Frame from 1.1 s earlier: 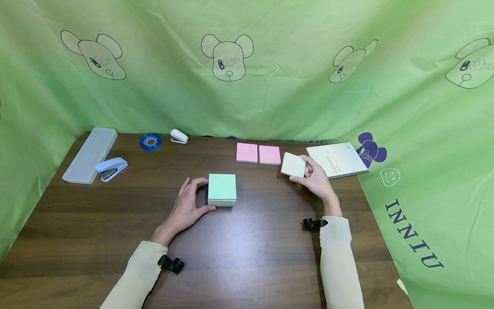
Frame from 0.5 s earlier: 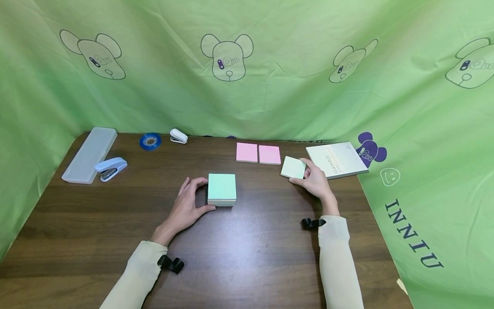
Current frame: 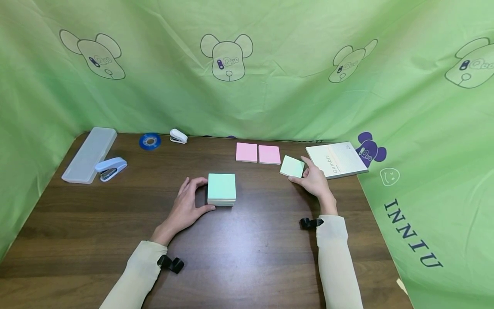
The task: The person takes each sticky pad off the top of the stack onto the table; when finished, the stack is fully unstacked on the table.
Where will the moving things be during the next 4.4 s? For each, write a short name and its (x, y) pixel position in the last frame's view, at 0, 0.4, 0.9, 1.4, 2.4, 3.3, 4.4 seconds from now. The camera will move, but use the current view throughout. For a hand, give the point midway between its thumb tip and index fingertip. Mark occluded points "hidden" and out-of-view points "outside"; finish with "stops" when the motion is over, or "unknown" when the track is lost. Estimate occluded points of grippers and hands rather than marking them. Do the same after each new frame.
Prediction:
pale green sticky pad: (292, 167) (292, 165) (291, 160) stops
right hand: (301, 168) (301, 171) (299, 165) (299, 161) (303, 159) (293, 154) (257, 170)

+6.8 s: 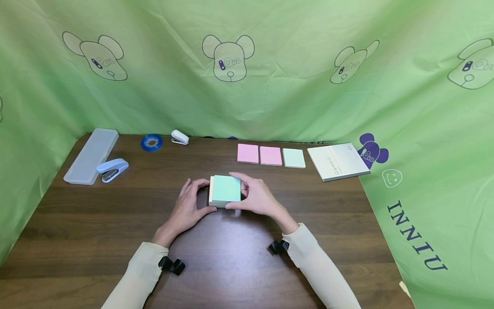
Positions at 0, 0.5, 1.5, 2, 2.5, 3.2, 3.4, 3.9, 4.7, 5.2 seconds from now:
mint green sticky pad: (227, 189) (229, 188) (248, 176) (253, 173) (251, 176) stops
right hand: (230, 191) (232, 191) (251, 179) (257, 176) (254, 177) (254, 181) (254, 179) stops

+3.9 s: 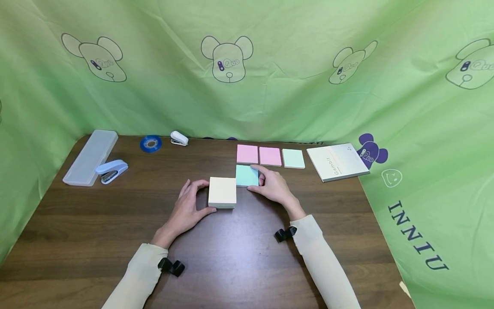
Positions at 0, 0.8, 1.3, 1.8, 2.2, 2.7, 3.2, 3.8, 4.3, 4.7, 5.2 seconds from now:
cream yellow sticky pad: (222, 191) (222, 191) (222, 191) (222, 191) (222, 191) (222, 191) (223, 190) (224, 192) (226, 192) (228, 193) (232, 193)
right hand: (253, 177) (253, 176) (253, 176) (251, 175) (245, 179) (236, 187) (230, 193) (230, 193) (232, 193) (233, 195) (237, 196)

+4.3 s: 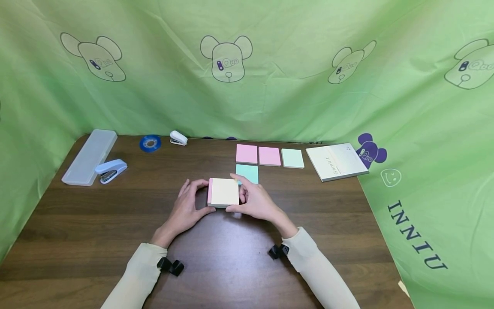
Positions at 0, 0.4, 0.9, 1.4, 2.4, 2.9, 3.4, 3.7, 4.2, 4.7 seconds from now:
cream yellow sticky pad: (225, 191) (227, 192) (231, 192) (236, 193) (246, 191) (256, 185) (264, 182) (270, 180) stops
right hand: (231, 193) (232, 195) (236, 196) (241, 197) (250, 194) (261, 189) (269, 186) (275, 184) stops

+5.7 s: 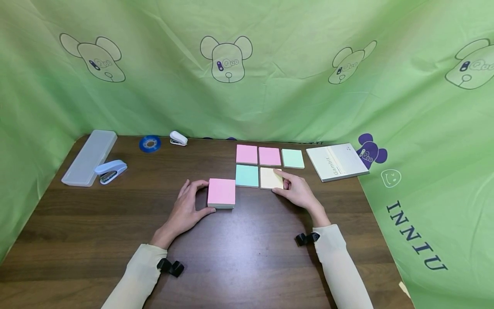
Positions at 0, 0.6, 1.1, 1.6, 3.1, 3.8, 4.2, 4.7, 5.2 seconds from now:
right hand: (276, 180) (277, 181) (277, 180) (273, 179) (239, 192) (233, 194) stops

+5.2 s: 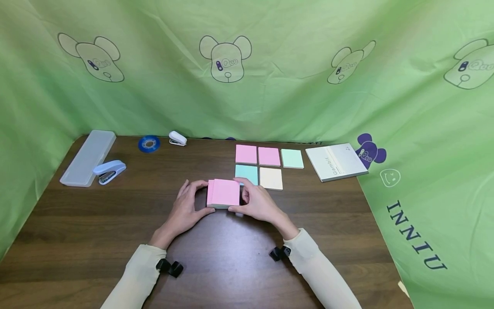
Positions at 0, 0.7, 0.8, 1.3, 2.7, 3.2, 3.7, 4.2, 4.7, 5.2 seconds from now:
light pink sticky pad: (226, 192) (230, 193) (231, 193) (236, 191) (266, 187) (276, 186) (286, 184) (295, 184) stops
right hand: (234, 195) (239, 197) (239, 198) (243, 196) (274, 191) (284, 190) (294, 188) (303, 188) stops

